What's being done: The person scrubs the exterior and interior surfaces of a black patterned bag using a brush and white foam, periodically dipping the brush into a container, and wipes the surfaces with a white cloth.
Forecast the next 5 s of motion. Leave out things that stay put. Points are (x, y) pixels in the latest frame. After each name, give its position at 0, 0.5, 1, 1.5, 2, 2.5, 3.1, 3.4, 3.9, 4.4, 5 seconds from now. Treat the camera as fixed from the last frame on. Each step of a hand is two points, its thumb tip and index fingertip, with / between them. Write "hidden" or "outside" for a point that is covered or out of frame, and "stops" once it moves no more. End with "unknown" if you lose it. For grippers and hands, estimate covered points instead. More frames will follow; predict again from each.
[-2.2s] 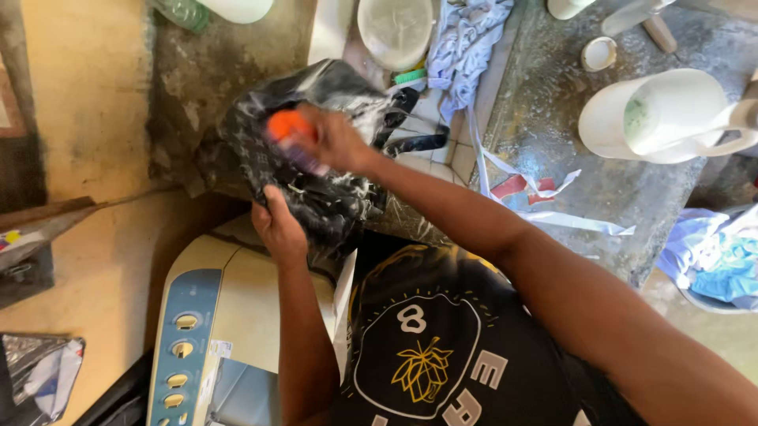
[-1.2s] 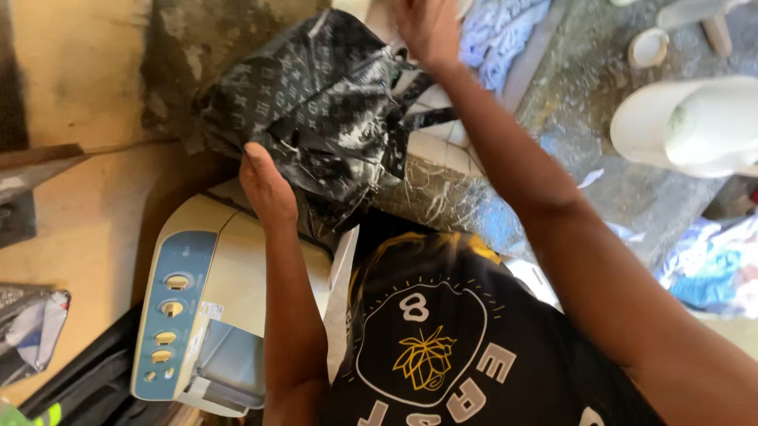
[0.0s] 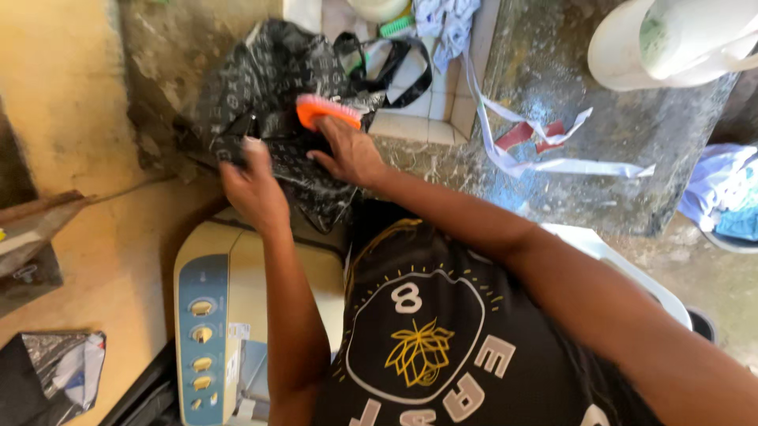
black patterned backpack: (282, 118) (292, 124) (288, 123) (287, 98) (280, 113) (281, 110) (281, 107) (281, 135) (278, 121) (287, 87) (259, 147)
orange scrub brush: (328, 112) (349, 7) (319, 50) (307, 164) (324, 98) (343, 30) (330, 138) outside (333, 14) (313, 132) (358, 132)
left hand: (254, 146)/(247, 153) (265, 160)/(261, 160) (231, 145)/(249, 138) (222, 139)/(234, 134) (279, 180)/(268, 188) (252, 142)/(259, 134) (243, 150)/(250, 127) (184, 154)/(209, 126) (190, 127)/(211, 107) (200, 136)/(216, 116) (215, 195)/(220, 168)
right hand: (309, 156)/(314, 123) (357, 9)/(361, 1) (331, 29)/(335, 18) (311, 162)/(311, 145) unknown

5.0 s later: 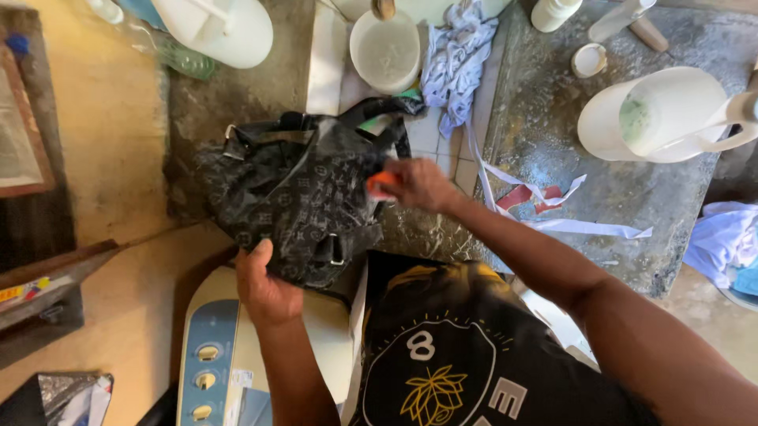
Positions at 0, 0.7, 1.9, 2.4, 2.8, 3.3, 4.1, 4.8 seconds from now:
black patterned backpack: (296, 199) (310, 193) (310, 198) (314, 152) (315, 142) (304, 173) (286, 165) (285, 175)
orange scrub brush: (381, 185) (365, 56) (327, 166) (357, 76) (369, 55) (365, 97) (365, 198) (383, 61)
left hand: (256, 241)/(261, 217) (264, 234)/(261, 208) (328, 259)/(274, 229) (269, 219)/(247, 203) (267, 163)/(231, 160) (266, 171)/(236, 174) (258, 182)/(233, 191) (238, 229)/(217, 245)
right hand: (375, 186)/(388, 182) (368, 67)/(377, 60) (352, 196)/(341, 171) (372, 75)/(371, 61) (370, 61)/(376, 49) (357, 98)/(367, 90) (375, 219)/(347, 192) (367, 55)/(376, 52)

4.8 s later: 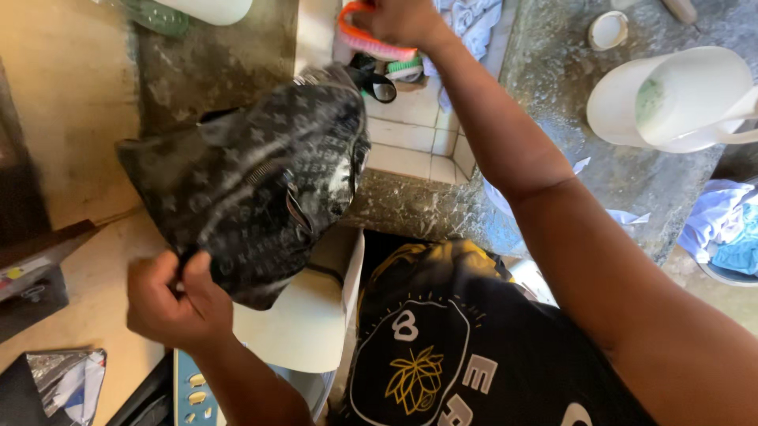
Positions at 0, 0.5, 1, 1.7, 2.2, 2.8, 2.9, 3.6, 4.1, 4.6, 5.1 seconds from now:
black patterned backpack: (255, 183) (283, 194) (278, 202) (311, 204) (348, 217) (384, 214) (380, 221) (384, 245) (407, 243) (398, 325) (389, 382)
orange scrub brush: (373, 33) (317, 92) (327, 149) (431, 82) (436, 187) (440, 130) (450, 122) (490, 214) (504, 241) (481, 334) (432, 352)
left hand: (200, 249)/(178, 265) (276, 271)/(245, 264) (286, 290)/(257, 292) (289, 313)/(268, 309) (295, 312)/(255, 265) (342, 214)/(333, 212) (352, 201)/(343, 201) (307, 196)/(282, 185) (337, 251)/(327, 209) (325, 334)/(318, 298) (319, 383)/(300, 352)
right hand: (354, 25)/(365, 21) (317, 89)/(315, 92) (319, 153)/(328, 141) (420, 92)/(436, 75) (417, 160)/(424, 155) (441, 155)/(439, 147) (449, 142)/(452, 135) (509, 225)/(506, 211) (541, 255)/(520, 249) (491, 365)/(487, 346) (441, 375)/(450, 370)

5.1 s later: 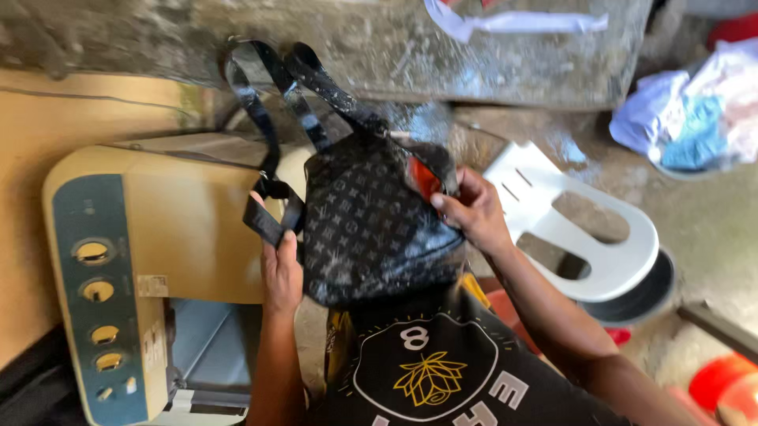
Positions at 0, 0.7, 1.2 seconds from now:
black patterned backpack: (377, 219) (300, 252) (291, 213)
orange scrub brush: (423, 176) (384, 211) (364, 152)
left hand: (286, 233)/(255, 201) (222, 253)/(159, 195) (160, 169)/(154, 155)
right hand: (437, 199)/(445, 195) (418, 250)/(406, 222) (383, 193)/(348, 105)

